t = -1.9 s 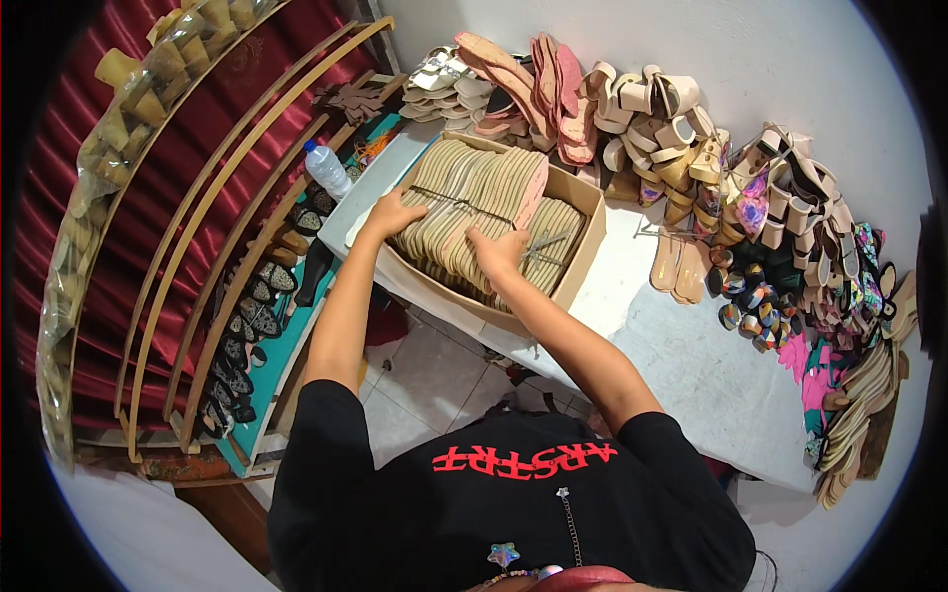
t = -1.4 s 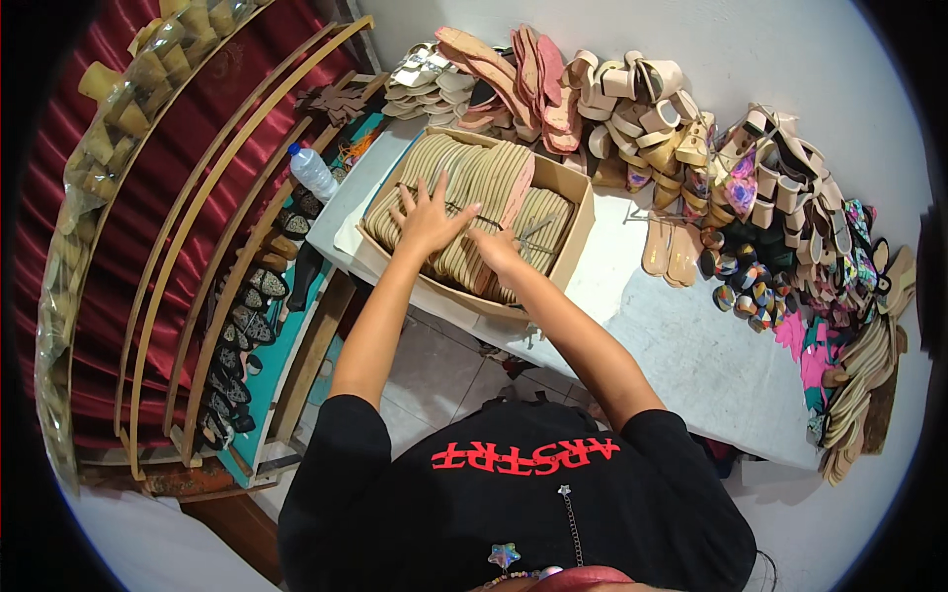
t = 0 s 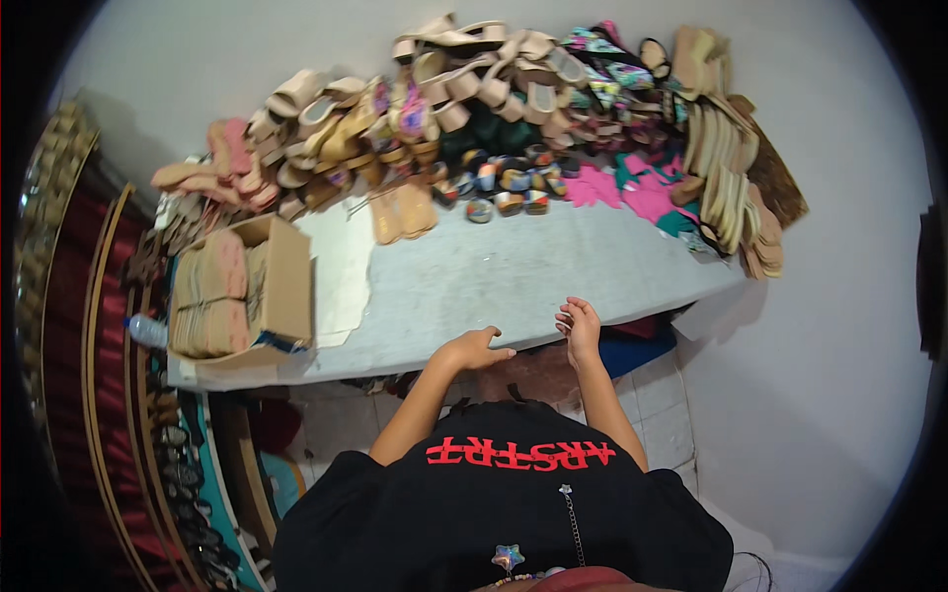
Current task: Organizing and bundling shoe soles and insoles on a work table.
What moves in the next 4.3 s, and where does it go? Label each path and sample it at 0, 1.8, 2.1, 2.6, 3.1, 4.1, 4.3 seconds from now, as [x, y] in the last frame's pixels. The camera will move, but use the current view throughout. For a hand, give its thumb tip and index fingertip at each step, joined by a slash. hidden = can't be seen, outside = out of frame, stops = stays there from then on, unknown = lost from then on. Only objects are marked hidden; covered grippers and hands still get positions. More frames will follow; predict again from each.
cream and tan sole: [696, 155] [696, 155] [711, 191] [702, 180] [677, 199] [660, 232] [648, 233]
left hand: [513, 355]/[496, 335] [694, 206]/[685, 208] [697, 215]/[693, 222] [690, 219]/[685, 212] [662, 242]/[655, 230] [645, 244]/[628, 239] [636, 245]/[619, 238]
right hand: [568, 306]/[566, 301] [741, 228]/[745, 225] [716, 225]/[725, 213] [708, 230]/[717, 213] [676, 238]/[683, 228] [647, 263]/[638, 260] [640, 267]/[635, 264]

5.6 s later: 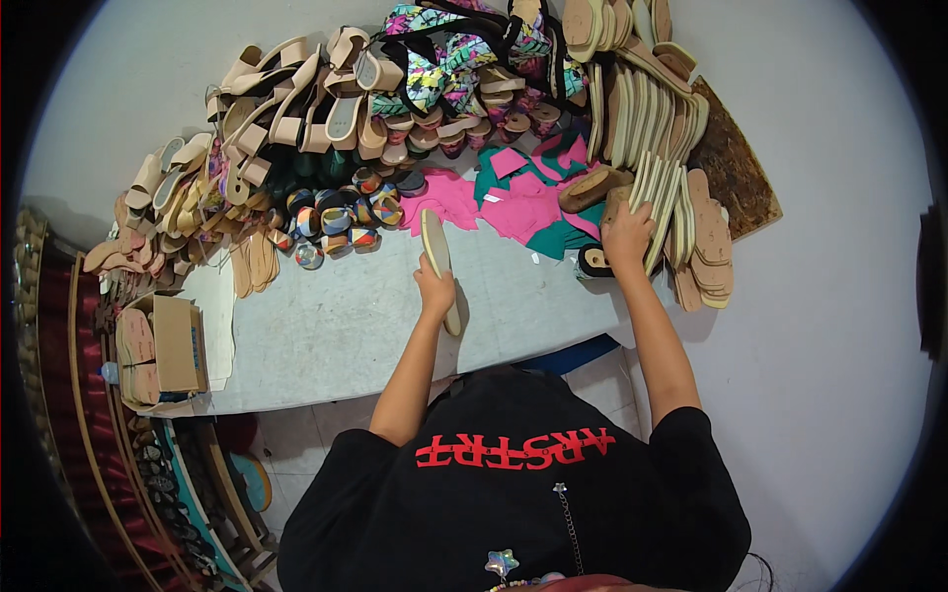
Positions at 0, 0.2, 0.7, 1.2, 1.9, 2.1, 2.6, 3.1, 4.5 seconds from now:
cream and tan sole: [441, 269] [440, 270] [403, 272] [407, 269] [443, 295] [429, 293] [420, 274] [411, 273] [433, 284]
pair of stacked cream soles: [640, 204] [636, 203] [485, 263] [485, 267] [487, 276] [474, 279] [480, 278] [508, 268] [504, 268]
cream and tan sole: hidden hidden [470, 219] [458, 261] [458, 261] [458, 261] [446, 284] [442, 280] [453, 281]
left hand: [446, 275]/[427, 250] [444, 275]/[427, 250] [413, 268]/[399, 256] [422, 275]/[404, 258] [450, 306]/[442, 287] [448, 302]/[438, 287] [451, 292]/[431, 269] [442, 294]/[421, 274] [431, 277]/[457, 274]
right hand: [611, 226]/[624, 210] [626, 220]/[632, 206] [539, 252]/[534, 227] [519, 257]/[540, 250] [496, 270]/[519, 263] [484, 274]/[489, 266] [493, 273]/[489, 271] [523, 259]/[534, 247] [452, 295]/[454, 278]

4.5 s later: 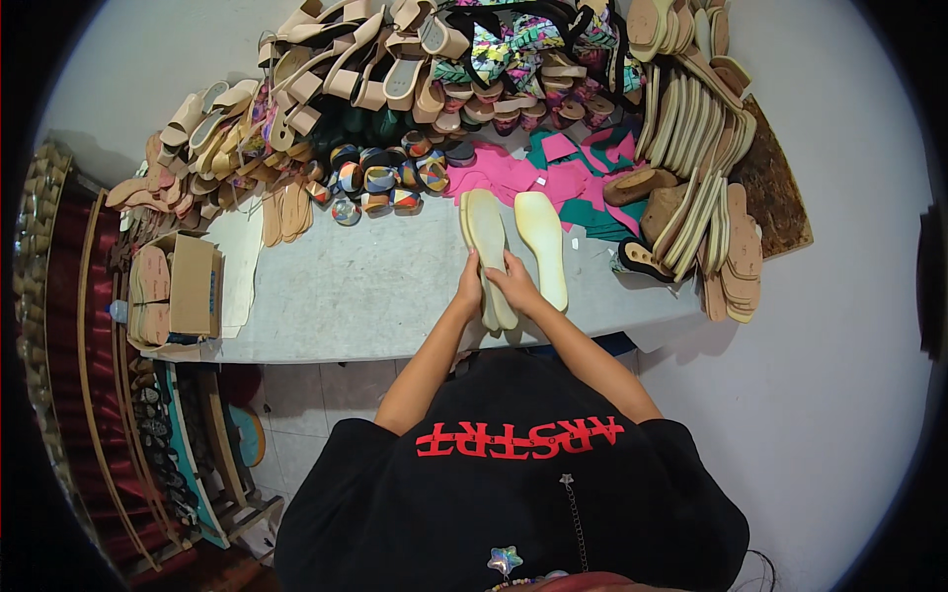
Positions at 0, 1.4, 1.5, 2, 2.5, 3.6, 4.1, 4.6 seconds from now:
cream and tan sole: [472, 255] [453, 254] [456, 252] [472, 256] [474, 252] [494, 244] [483, 240] [482, 242]
cream and tan sole: [490, 256] [514, 254] [514, 254] [487, 254] [486, 253] [509, 243] [496, 245] [492, 246]
left hand: [470, 248]/[495, 250] [450, 262]/[455, 245] [456, 265]/[456, 244] [470, 258]/[480, 243] [483, 258]/[485, 248] [504, 264]/[506, 259] [504, 252]/[500, 235] [495, 253]/[484, 236]
right hand: [489, 268]/[492, 252] [506, 264]/[520, 244] [506, 264]/[519, 245] [480, 278]/[497, 248] [491, 269]/[494, 257] [494, 275]/[499, 286] [635, 232]/[673, 238] [653, 251]/[681, 255]

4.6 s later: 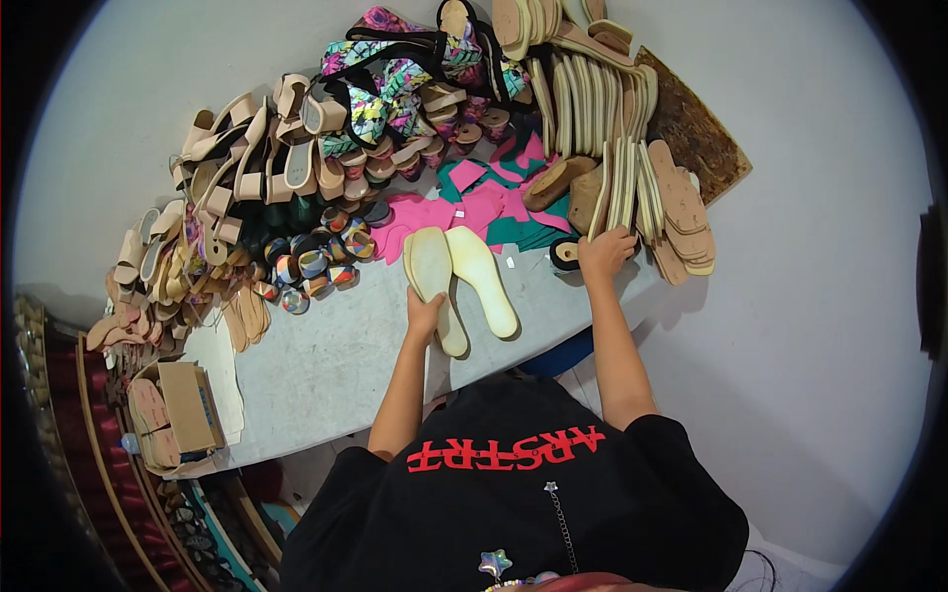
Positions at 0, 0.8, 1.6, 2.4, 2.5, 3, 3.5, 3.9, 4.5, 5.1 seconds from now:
cream and tan sole: [425, 289] [429, 289] [412, 298] [370, 319] [368, 326] [373, 331] [389, 322] stops
cream and tan sole: [437, 289] [439, 287] [422, 296] [378, 314] [377, 322] [381, 328] [398, 319] stops
cream and tan sole: [601, 192] [613, 191] [527, 225] [410, 325] [407, 331] [407, 297] [460, 284] [453, 287] [430, 307] [430, 307]
cream and tan sole: hidden hidden [526, 266] [387, 354] [387, 354] [387, 354] [387, 354] [387, 354] [372, 330] [418, 298]
left hand: [440, 295]/[426, 282] [442, 294]/[428, 282] [430, 300]/[415, 289] [403, 313]/[373, 308] [399, 320]/[369, 316] [393, 328]/[373, 321] [411, 324]/[391, 313] stops
right hand: [591, 241]/[620, 234] [620, 230]/[634, 227] [593, 185]/[586, 187] [398, 252]/[404, 245] [400, 265]/[409, 246] [442, 319]/[459, 290] [485, 291]/[505, 268] [484, 291]/[504, 265] [435, 323]/[445, 289] [483, 276]/[494, 250]

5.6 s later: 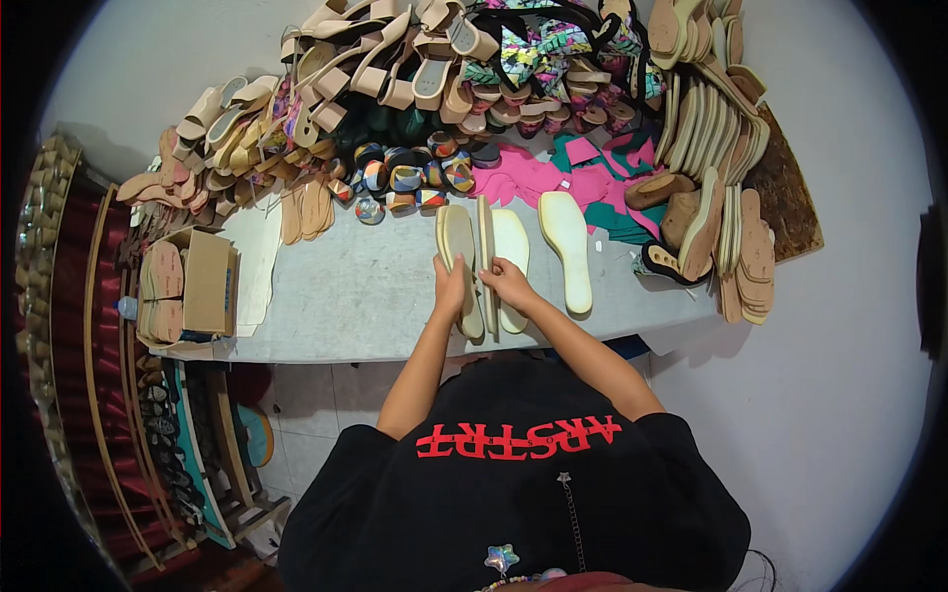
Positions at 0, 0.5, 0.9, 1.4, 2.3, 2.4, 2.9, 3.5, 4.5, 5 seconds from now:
cream and tan sole: [450, 269] [458, 271] [460, 270] [463, 271] [485, 261] [485, 261] [485, 261] [504, 251] stops
cream and tan sole: [462, 269] [466, 270] [467, 270] [470, 271] [493, 261] [493, 262] [492, 262] [511, 252] stops
cream and tan sole: [486, 266] [472, 270] [475, 269] [477, 269] [510, 261] [511, 261] [518, 264] [565, 249] [573, 246] [559, 251]
cream and tan sole: [511, 263] [511, 263] [511, 263] [507, 264] [565, 242] [567, 240] [564, 244] [576, 251] stops
pair of tan and cream soles: [701, 225] [701, 225] [701, 225] [701, 225] [701, 225] [701, 225] [701, 225] [705, 219] [703, 209] [704, 190]
left hand: [459, 261]/[452, 253] [456, 259]/[473, 260] [466, 257]/[471, 262] [474, 260]/[466, 257] [499, 249]/[486, 245] [499, 249]/[485, 245] [502, 248]/[486, 244] [520, 241]/[500, 235] stops
right hand: [477, 272]/[478, 268] [464, 285]/[477, 259] [471, 278]/[478, 263] [501, 288]/[528, 260] [567, 273]/[575, 244] [567, 270]/[576, 241] [550, 276]/[574, 243] [685, 256]/[717, 247] [686, 247]/[701, 229] [684, 229]/[698, 212]

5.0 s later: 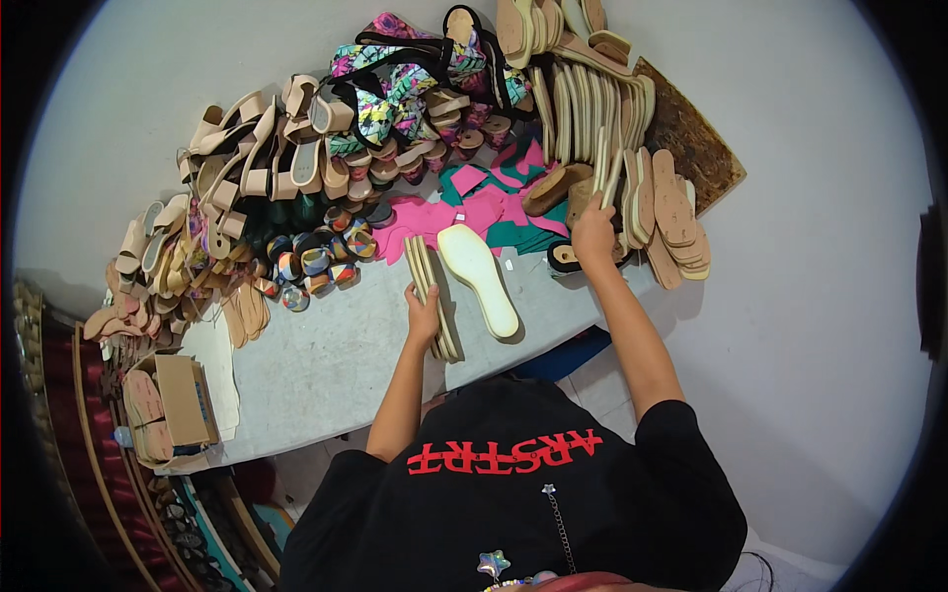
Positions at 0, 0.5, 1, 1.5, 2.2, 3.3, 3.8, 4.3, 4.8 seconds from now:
cream and tan sole: [422, 299] [419, 303] [414, 313] [408, 314] [406, 323] [402, 324] [408, 321] stops
cream and tan sole: [430, 297] [426, 302] [421, 311] [416, 312] [414, 320] [410, 321] [414, 319] stops
cream and tan sole: [437, 296] [433, 300] [429, 309] [425, 310] stops
cream and tan sole: [613, 178] [504, 176] [500, 197] [481, 185] [458, 300] [432, 316] stops
pair of tan and cream soles: [600, 172] [483, 178] [478, 207] [493, 216] stops
left hand: [433, 286]/[418, 284] [428, 289]/[416, 288] [423, 298]/[408, 297] [418, 297]/[410, 296] [410, 308]/[414, 307] [410, 311]/[403, 304] [414, 311]/[403, 303] [427, 311]/[401, 304] [428, 311]/[403, 303]
right hand: [591, 218]/[601, 195] [514, 226]/[505, 203] [515, 242]/[519, 224] [552, 201]/[550, 195] [456, 243]/[454, 225] [425, 324]/[432, 297] [426, 329]/[427, 300] [473, 264]/[473, 249] [516, 262]/[524, 225]

